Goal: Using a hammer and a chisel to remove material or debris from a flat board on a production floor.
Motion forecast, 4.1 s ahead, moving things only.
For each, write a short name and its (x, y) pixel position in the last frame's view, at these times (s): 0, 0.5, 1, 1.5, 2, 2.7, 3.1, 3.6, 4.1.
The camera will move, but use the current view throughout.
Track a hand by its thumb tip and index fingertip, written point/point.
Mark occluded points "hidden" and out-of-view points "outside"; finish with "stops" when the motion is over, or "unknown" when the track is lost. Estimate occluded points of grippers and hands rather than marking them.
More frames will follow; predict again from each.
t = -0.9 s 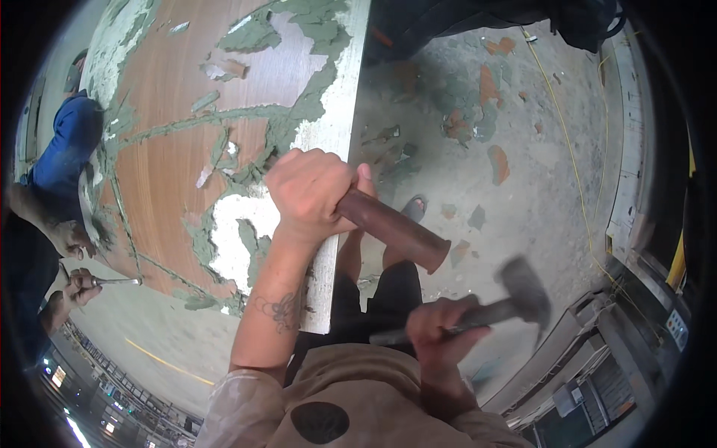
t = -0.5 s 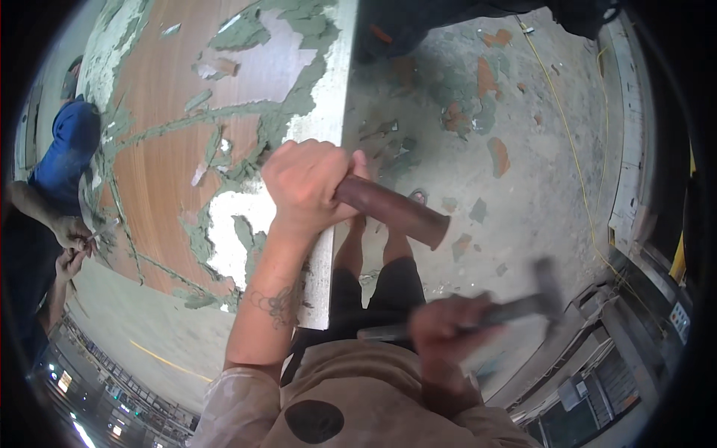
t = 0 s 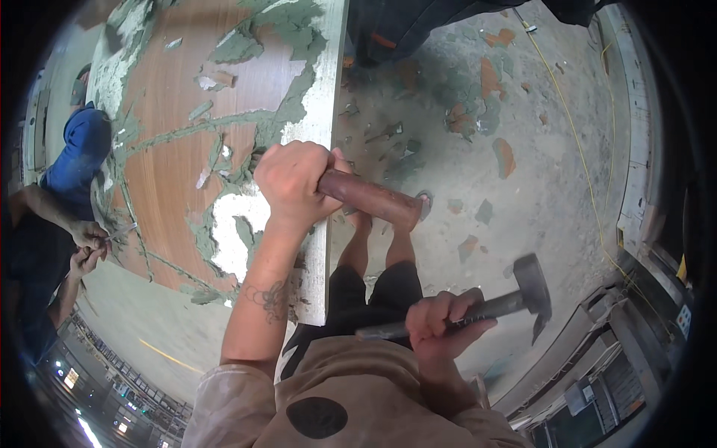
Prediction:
chisel with brown wooden handle: (347, 189) (346, 186) (379, 175) (393, 176) (391, 182) (396, 172) (384, 162) stops
claw hammer with dark handle: (484, 310) (452, 289) (524, 267) (543, 260) (576, 282) (582, 337) (491, 285) (546, 314) (512, 298)
left hand: (335, 157)/(320, 174) (337, 160)/(325, 172) (371, 138)/(352, 161) (384, 140)/(363, 163) (376, 133)/(358, 159) (380, 135)/(365, 155) (374, 131)/(355, 152) (378, 133)/(362, 151) (372, 131)/(356, 144)
right hand: (477, 308)/(432, 316) (457, 293)/(420, 302) (541, 267)/(506, 279) (563, 262)/(525, 275) (599, 284)/(558, 288) (605, 347)/(563, 326) (509, 296)/(471, 298) (570, 328)/(521, 314) (517, 295)/(471, 290)

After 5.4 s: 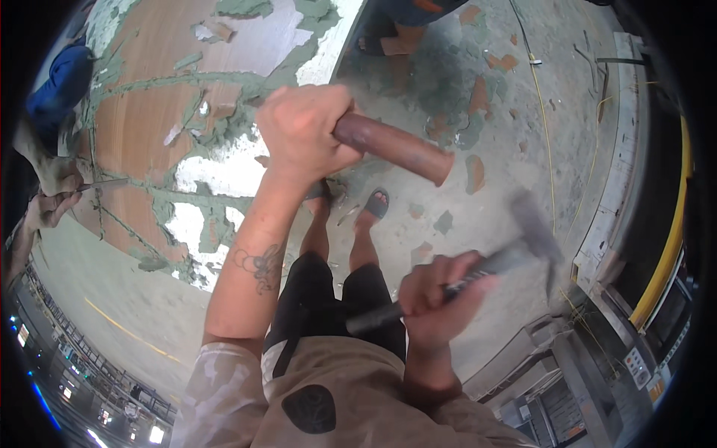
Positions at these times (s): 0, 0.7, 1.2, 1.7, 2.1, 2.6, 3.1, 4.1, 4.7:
chisel with brown wooden handle: (364, 134) (366, 117) (358, 112) (367, 102) (393, 260) (375, 391) (393, 177) (368, 163) (380, 163)
claw hammer with dark handle: (479, 273) (441, 258) (434, 243) (516, 312) (522, 273) (506, 271) (492, 269) (529, 292) (543, 303)
left hand: (355, 115)/(336, 116) (354, 110)/(336, 108) (348, 110)/(335, 101) (355, 101)/(344, 98) (395, 252)/(378, 250) (378, 387)/(376, 384) (404, 167)/(386, 167) (381, 139)/(361, 153) (386, 136)/(368, 150)
right hand: (473, 262)/(427, 269) (473, 238)/(430, 263) (473, 226)/(431, 250) (536, 300)/(511, 311) (534, 264)/(514, 278) (453, 276)/(457, 292) (489, 256)/(486, 273) (535, 282)/(520, 298) (559, 302)/(525, 303)

